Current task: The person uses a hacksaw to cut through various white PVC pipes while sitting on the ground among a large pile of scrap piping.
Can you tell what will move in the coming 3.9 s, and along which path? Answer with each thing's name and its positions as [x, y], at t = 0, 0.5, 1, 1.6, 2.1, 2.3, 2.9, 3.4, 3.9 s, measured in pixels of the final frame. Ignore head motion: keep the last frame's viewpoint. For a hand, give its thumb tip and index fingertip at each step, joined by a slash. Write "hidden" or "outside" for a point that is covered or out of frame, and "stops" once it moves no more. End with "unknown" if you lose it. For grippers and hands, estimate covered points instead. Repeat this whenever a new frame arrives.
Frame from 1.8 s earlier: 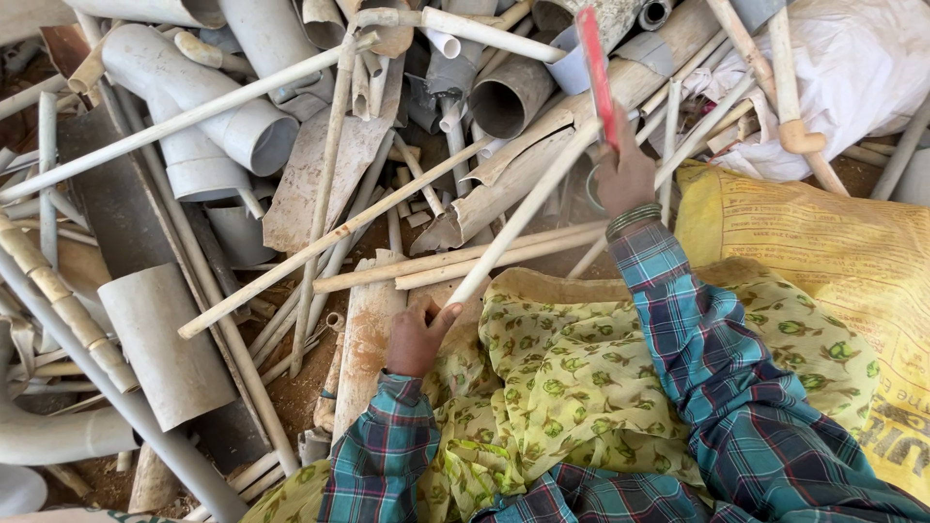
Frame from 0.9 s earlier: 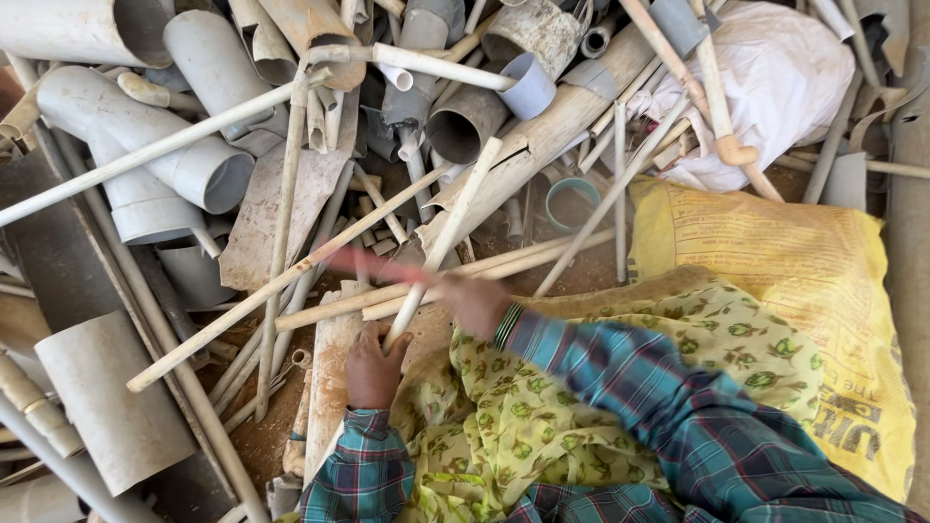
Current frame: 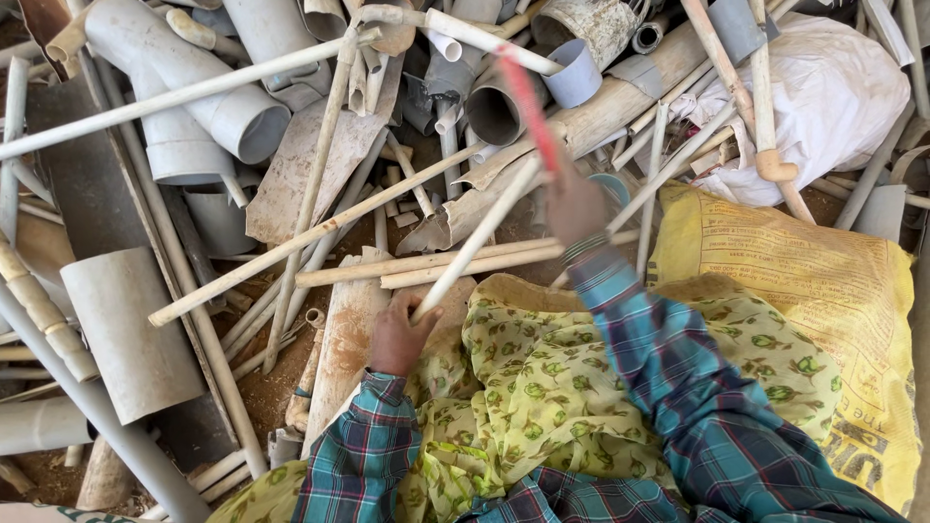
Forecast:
red hacksaw blade: [529, 113] [453, 166] [542, 115] [407, 231] [426, 210] [429, 190] [434, 174] [392, 253] [421, 219]
thin white PVC pipe: [432, 302] [439, 284] [418, 274] [434, 286] [437, 295] [440, 285] [438, 279] [436, 290] [428, 293]
left hand: [439, 310]/[419, 314] [443, 307]/[418, 313] [418, 299]/[397, 304] [440, 308]/[415, 312] [442, 312]/[419, 314] [442, 310]/[419, 315] [433, 303]/[421, 312] [440, 306]/[419, 299] [439, 308]/[416, 307]
right hand: [538, 183]/[544, 157] [509, 221]/[495, 197] [543, 192]/[564, 151] [477, 246]/[454, 220] [487, 248]/[477, 225] [490, 242]/[475, 213] [491, 223]/[473, 194] [468, 265]/[446, 246] [484, 253]/[461, 226]

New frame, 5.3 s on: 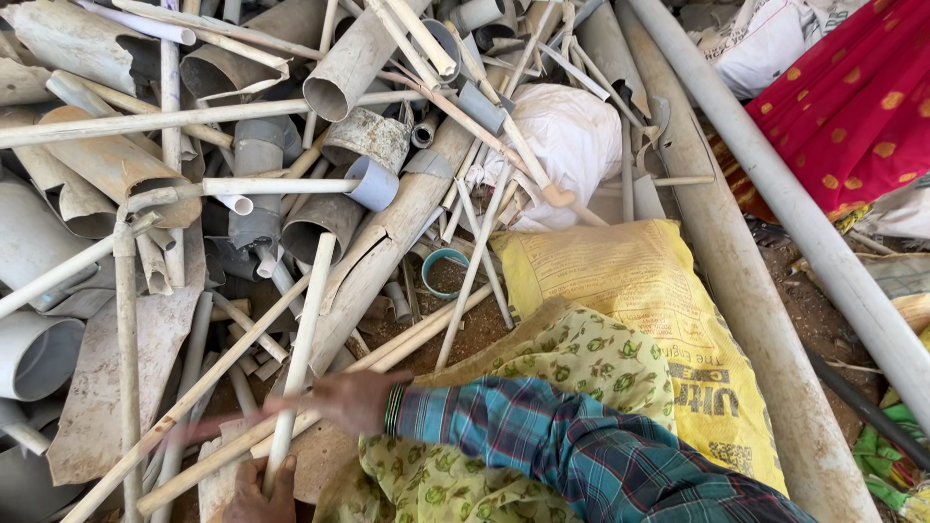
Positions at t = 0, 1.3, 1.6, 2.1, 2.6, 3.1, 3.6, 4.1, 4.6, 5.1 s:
red hacksaw blade: [232, 420] [225, 435] [322, 252] [299, 269] [224, 446] [237, 405] [317, 271] [312, 262] [301, 266] [240, 372]
thin white PVC pipe: [285, 429] [293, 439] [298, 456] [298, 453] [290, 451] [279, 450] [297, 457] [294, 454] [287, 458] [282, 456]
left hand: [290, 462]/[269, 469] [295, 462]/[282, 464] [301, 469]/[286, 469] [303, 469]/[300, 471] [296, 469]/[282, 470] [288, 469]/[269, 464] [307, 467]/[287, 458] [294, 469]/[288, 464] [295, 469]/[281, 469] [293, 467]/[277, 465]
right hand: [316, 391]/[271, 385] [313, 404]/[271, 396] [360, 301]/[349, 264] [354, 317]/[334, 286] [310, 419]/[277, 416] [327, 391]/[283, 379] [356, 324]/[337, 288] [356, 314]/[346, 276] [350, 316]/[329, 284] [333, 373]/[293, 362]

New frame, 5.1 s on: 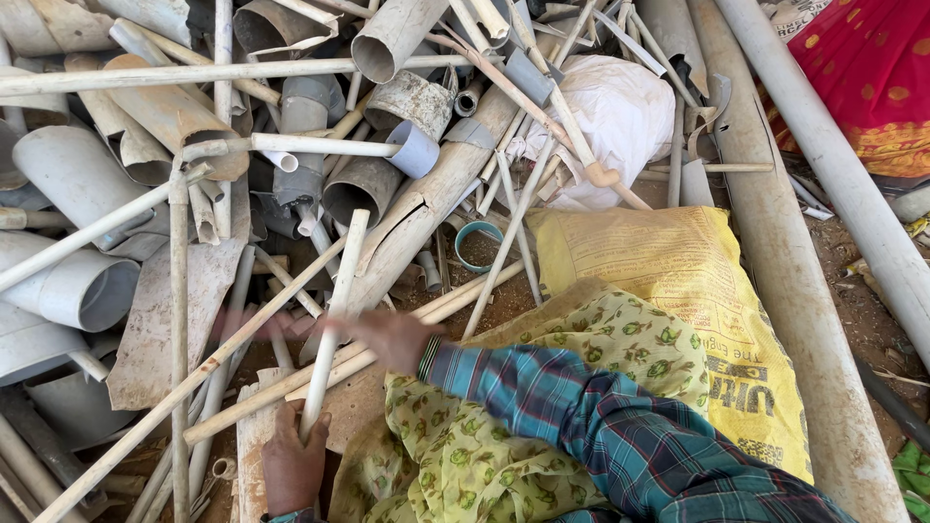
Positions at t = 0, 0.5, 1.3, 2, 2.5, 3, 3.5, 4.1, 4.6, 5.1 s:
red hacksaw blade: [279, 324] [253, 419] [290, 294] [331, 227] [369, 214] [251, 333] [241, 388] [248, 351] [238, 421] [229, 424]
thin white PVC pipe: [312, 407] [314, 417] [316, 406] [315, 412] [297, 415] [289, 413] [289, 409] [281, 418] [277, 419] [284, 413]
left hand: [322, 419]/[307, 415] [325, 418]/[307, 409] [325, 418]/[315, 415] [318, 429]/[304, 418] [301, 429]/[288, 420] [298, 429]/[281, 423] [299, 428]/[275, 421] [290, 431]/[268, 428] [286, 427]/[265, 421] [296, 423]/[277, 420]
right hand: [365, 333]/[328, 318] [353, 372]/[307, 372] [362, 313]/[336, 292] [368, 282]/[362, 268] [372, 274]/[374, 255] [343, 346]/[312, 325] [331, 374]/[297, 357] [327, 361]/[295, 345] [318, 379]/[285, 366] [328, 380]/[293, 369]

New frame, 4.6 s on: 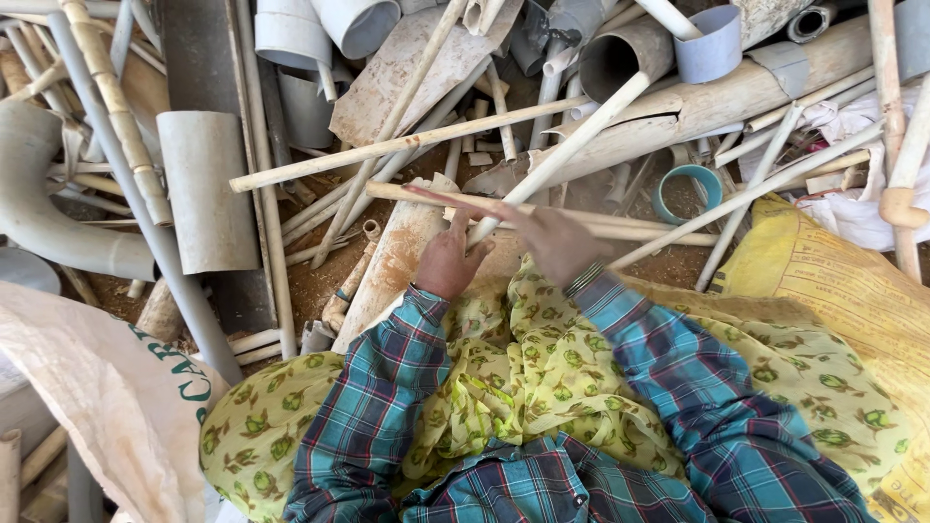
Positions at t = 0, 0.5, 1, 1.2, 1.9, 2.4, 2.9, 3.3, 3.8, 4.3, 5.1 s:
red hacksaw blade: [458, 203] [453, 201] [576, 112] [457, 206] [580, 97] [487, 190] [477, 191] [685, 61] [648, 64] [532, 114] [639, 77]
thin white PVC pipe: [487, 225] [491, 225] [493, 229] [488, 230] [494, 226] [503, 224] [502, 216] [509, 224] [490, 231] [483, 224] [490, 236]
left hand: [490, 237]/[477, 220] [496, 240]/[481, 226] [494, 241]/[487, 232] [491, 243]/[479, 222] [496, 245]/[486, 234] [504, 239]/[494, 218] [506, 238]/[491, 210] [504, 237]/[495, 217] [496, 247]/[484, 222] [489, 241]/[477, 219] [494, 247]/[488, 224]
right hand: [533, 219]/[518, 189] [542, 227]/[525, 195] [590, 184]/[595, 146] [529, 231]/[513, 206] [594, 187]/[596, 168] [548, 210]/[533, 186] [537, 206]/[526, 186] [650, 147]/[663, 125] [628, 149]/[644, 106] [572, 175]/[568, 150] [625, 150]/[646, 106]

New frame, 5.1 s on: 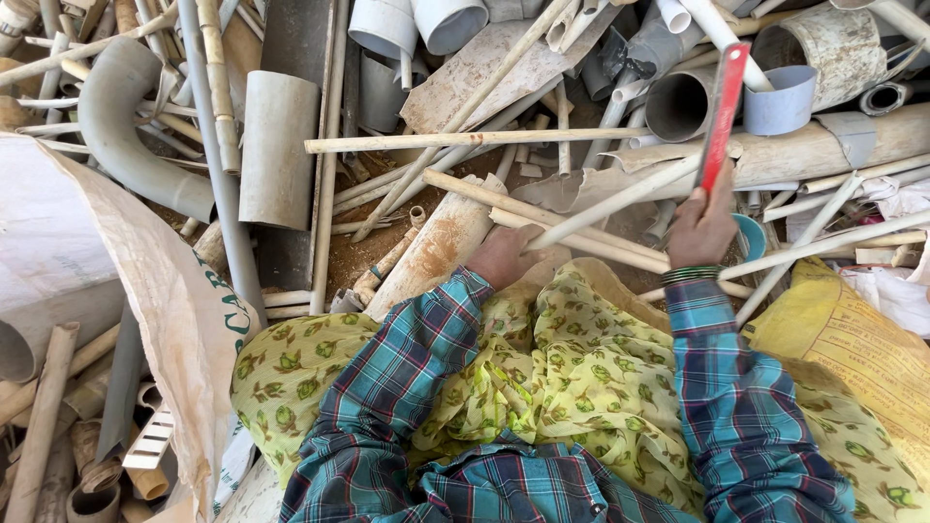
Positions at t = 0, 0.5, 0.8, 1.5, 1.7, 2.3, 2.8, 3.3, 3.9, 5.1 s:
red hacksaw blade: [721, 119] [709, 114] [602, 154] [528, 188] [658, 123] [608, 139] [521, 191] [554, 170] [549, 174] [564, 160]
thin white PVC pipe: [541, 243] [536, 234] [539, 227] [541, 227] [544, 230] [537, 228] [543, 225] [539, 223] stops
left hand: [543, 254]/[541, 231] [540, 249]/[530, 229] [537, 241]/[528, 230] [541, 239]/[534, 227] [543, 246]/[536, 227] [538, 244]/[528, 228] [539, 236]/[531, 223] [537, 237]/[528, 225] [537, 234]/[526, 229] [536, 243]/[526, 232]
right hand: [692, 185]/[721, 148] [683, 189]/[696, 160] [623, 209]/[634, 171] [588, 230]/[572, 198] [659, 186]/[675, 148] [622, 194]/[621, 164] [588, 222]/[572, 189] [604, 219]/[595, 191] [575, 237]/[588, 189] [602, 221]/[595, 194]

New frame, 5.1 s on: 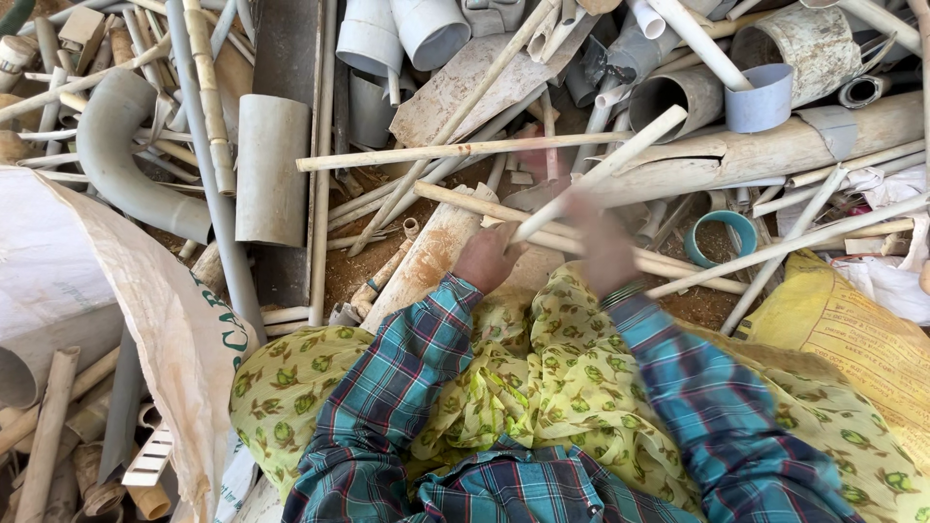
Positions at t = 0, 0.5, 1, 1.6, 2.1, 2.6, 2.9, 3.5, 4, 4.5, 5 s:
red hacksaw blade: [549, 167] [840, 151] [756, 248] [749, 272] [747, 282] [721, 212] [793, 199] [898, 260] [893, 257] [911, 248] [721, 200]
thin white PVC pipe: [526, 230] [568, 272] [559, 199] [193, 34] [326, 29] outside outside stops
thin off-white PVC pipe with stained end: [792, 245] [792, 245] [792, 245] [792, 245] [792, 245] [792, 245] [792, 245] [792, 245] [792, 245] [735, 253] [564, 179]
left hand: [528, 249]/[518, 239] [573, 293]/[574, 271] [549, 267]/[548, 230] [91, 181]/[91, 149] [356, 93]/[363, 63] outside [694, 44]/[698, 42] [696, 309]/[700, 298] [682, 286]/[679, 280] [686, 267]/[686, 247] [567, 178]/[568, 171]
right hand: [590, 224]/[581, 199] [793, 198]/[806, 178] [734, 290]/[746, 270] [728, 322]/[734, 301] [732, 330]/[732, 316] [709, 261]/[709, 245] [759, 250]/[761, 236] [857, 276]/[864, 265] [857, 268]/[865, 257] [857, 270]/[875, 259] [695, 260]/[732, 229]

